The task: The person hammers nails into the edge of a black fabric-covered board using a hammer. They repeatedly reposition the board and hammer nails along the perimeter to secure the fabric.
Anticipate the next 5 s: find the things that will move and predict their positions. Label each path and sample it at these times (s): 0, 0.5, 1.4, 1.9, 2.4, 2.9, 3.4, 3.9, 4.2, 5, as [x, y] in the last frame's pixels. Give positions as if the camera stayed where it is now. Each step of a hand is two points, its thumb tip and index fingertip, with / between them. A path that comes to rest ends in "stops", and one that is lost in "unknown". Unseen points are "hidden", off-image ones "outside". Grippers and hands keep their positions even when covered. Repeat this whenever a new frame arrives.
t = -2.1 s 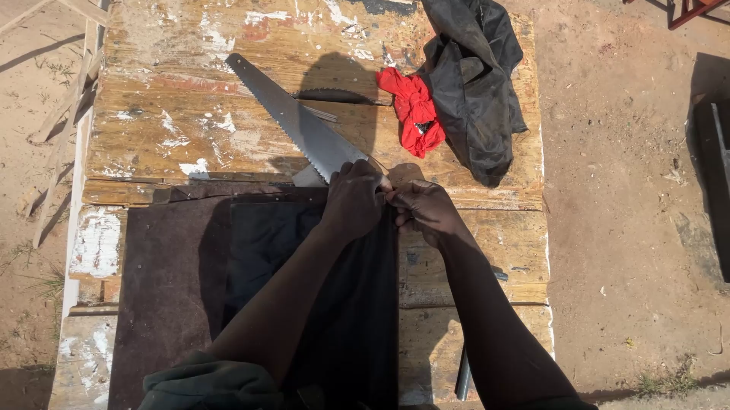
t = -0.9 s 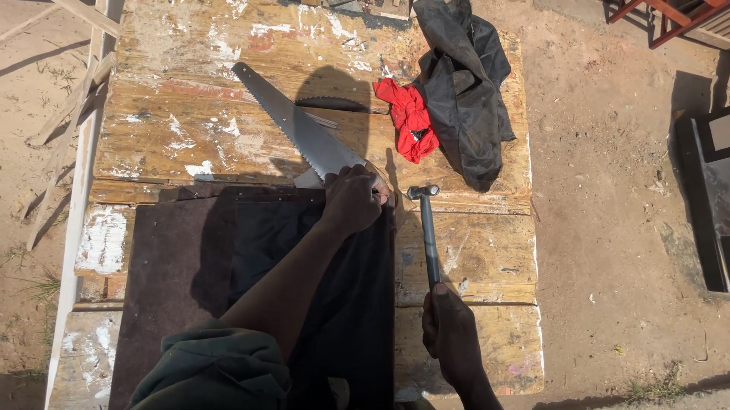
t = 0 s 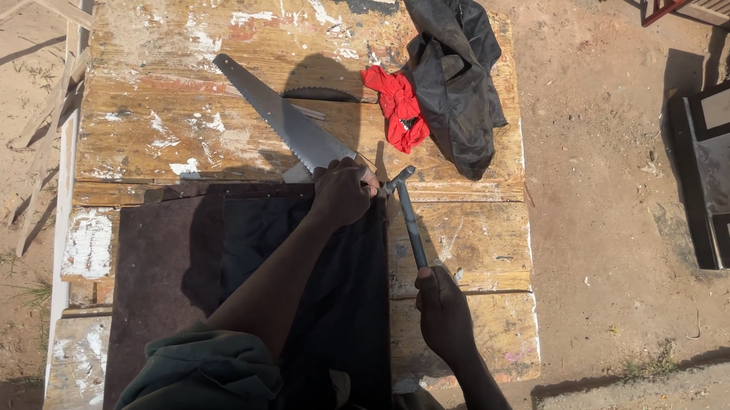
metal hammer with dark handle: [414, 232] [439, 218] [416, 297] [394, 299] stops
black fabric covering the board: [313, 298] [313, 298] [294, 309] [261, 312] [266, 298] [270, 294] [286, 292] [302, 283] [303, 284] [297, 285]
left hand: [361, 190]/[366, 176] [357, 188]/[370, 178] [224, 208]/[213, 191] [222, 214]/[221, 217] [214, 188]/[218, 199] [216, 198]/[205, 200] [233, 205]/[242, 198] [235, 263]/[217, 257] [238, 281]/[247, 297] [235, 200]/[229, 211]
right hand: [428, 268]/[416, 293] [442, 262]/[425, 284] [428, 295]/[426, 321] [253, 200]/[253, 190] [225, 180]/[234, 190] [228, 180]/[240, 191] [225, 193]/[230, 186] [236, 184]/[238, 186] [232, 197]/[241, 198] [233, 184]/[241, 187]

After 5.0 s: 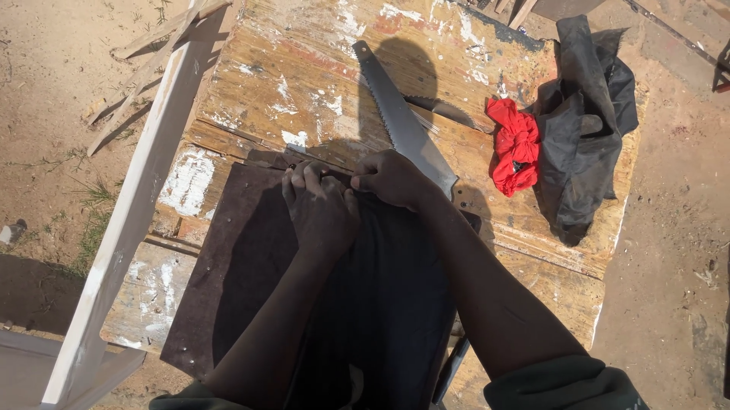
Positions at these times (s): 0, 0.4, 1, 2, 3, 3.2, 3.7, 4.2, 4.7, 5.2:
metal hammer with dark handle: [465, 339] [465, 339] [465, 339] [465, 339] [465, 339] [465, 339] [465, 339] [475, 331] [494, 314] [379, 258]
black fabric covering the board: [386, 298] [385, 296] [394, 276] [388, 295] [391, 297] [387, 294] [385, 296] [387, 304] [388, 299] [381, 305]
left hand: [351, 195]/[341, 203] [349, 187]/[342, 189] [352, 186]/[356, 186] [345, 194]/[346, 187] [337, 197]/[343, 192] [337, 196]/[341, 193] [344, 195]/[346, 190] stops
right hand: [352, 179]/[355, 182] [348, 183]/[358, 175] [535, 168]/[529, 165] [465, 214]/[458, 212] [353, 199]/[351, 208] [352, 191]/[354, 204] [345, 187]/[360, 188] [456, 342]/[467, 362] [485, 335]/[447, 341] [392, 293]/[392, 249]

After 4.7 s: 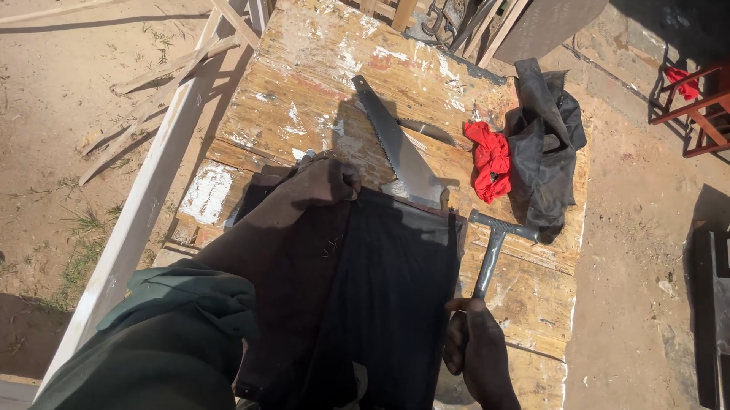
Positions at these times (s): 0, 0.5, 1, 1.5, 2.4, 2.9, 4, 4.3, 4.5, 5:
metal hammer with dark handle: [484, 279] [389, 235] [389, 234] [387, 219] [436, 278] [479, 290] [464, 259] [473, 256] [457, 257] [485, 251]
left hand: [352, 195]/[356, 193] [348, 193]/[354, 194] [350, 195]/[355, 196] [333, 187]/[340, 182] [331, 228]/[326, 230] [351, 218]/[374, 214] [421, 220]/[425, 212] [419, 215]/[429, 215] [416, 210]/[426, 209] [414, 211]/[429, 207]
right hand: [478, 298]/[445, 311] [399, 264]/[395, 232] [399, 263]/[395, 232] [395, 253]/[394, 220] [444, 312]/[447, 283] [490, 321]/[493, 293] [481, 291]/[480, 263] [487, 290]/[489, 264] [466, 296]/[468, 270] [493, 293]/[504, 262]

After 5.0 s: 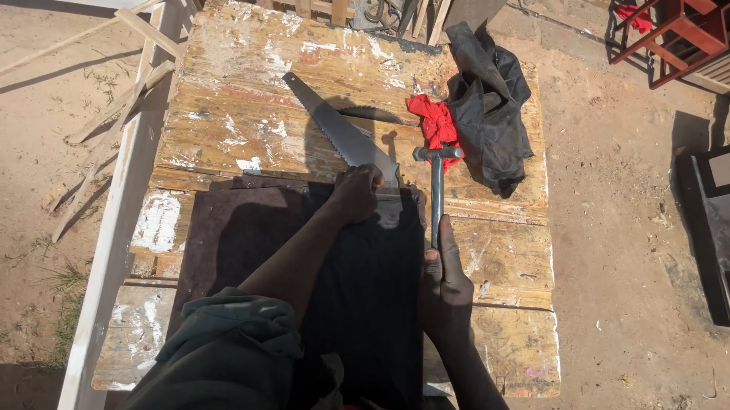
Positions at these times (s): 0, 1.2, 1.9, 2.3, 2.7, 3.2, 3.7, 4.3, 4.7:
metal hammer with dark handle: [436, 216] [417, 274] [393, 243] [382, 226] [399, 214] [377, 235] [398, 245] [389, 244] [375, 224]
left hand: [365, 193]/[380, 186] [284, 227]/[286, 222] [351, 190]/[359, 193] [347, 189]/[356, 192] [341, 185]/[352, 185] [333, 189]/[353, 186] [275, 225]/[280, 222] [283, 233]/[281, 234] [278, 240]/[281, 234]
right hand: [435, 254]/[448, 223] [421, 307]/[427, 274] [396, 274]/[397, 256] [385, 261]/[385, 273] [401, 253]/[409, 218] [381, 269]/[386, 232] [400, 283]/[411, 246] [391, 280]/[399, 244] [381, 251]/[383, 220]

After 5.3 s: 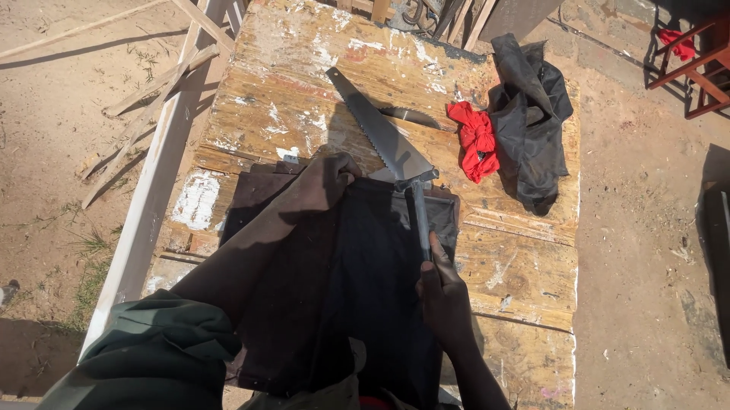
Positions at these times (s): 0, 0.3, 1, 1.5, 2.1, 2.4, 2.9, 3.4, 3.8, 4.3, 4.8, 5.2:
metal hammer with dark handle: [423, 231] [416, 231] [408, 223] [398, 228] [407, 229] [402, 232] [400, 233] [424, 247] [420, 252] [421, 253] [407, 241] [402, 225]
left hand: [346, 174]/[357, 177] [367, 183]/[373, 186] [367, 186]/[373, 188] [359, 185]/[366, 185] [364, 189]/[370, 186] [364, 188]/[369, 187] [361, 185]/[368, 184] [345, 171]/[347, 170] [309, 233]/[309, 235] [354, 181]/[355, 177] [364, 179]/[370, 183] [362, 180]/[369, 184]
right hand: [427, 261]/[434, 234] [421, 259]/[424, 230] [414, 250]/[415, 220] [404, 251]/[407, 224] [406, 256]/[414, 228] [404, 259]/[409, 229] [403, 258]/[410, 229] [425, 270]/[436, 245] [422, 280]/[429, 252] [424, 284]/[433, 255] [411, 259]/[416, 238] [404, 242]/[407, 218]

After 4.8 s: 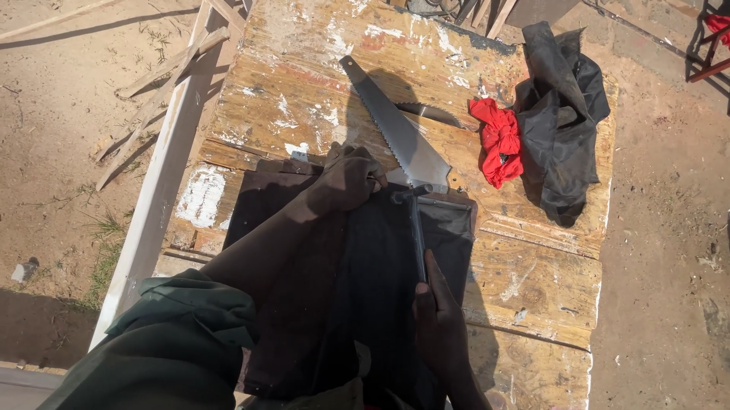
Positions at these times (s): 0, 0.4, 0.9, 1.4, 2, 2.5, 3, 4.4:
metal hammer with dark handle: [419, 248] [414, 231] [423, 232] [410, 215] [426, 224] [516, 354] stops
black fabric covering the board: [396, 292] [396, 292] [396, 292] [396, 292] [396, 292] [396, 292] [393, 310] [380, 298]
left hand: [375, 184]/[382, 188] [372, 184]/[380, 188] [367, 182]/[379, 179] [360, 179]/[377, 181] [363, 180]/[377, 176] [324, 357]/[322, 344] outside outside/[458, 408]
right hand: [422, 280]/[429, 253] [416, 262]/[420, 232] [418, 271]/[428, 237] [414, 250]/[416, 216] [437, 267]/[440, 237] [552, 405]/outside outside outside

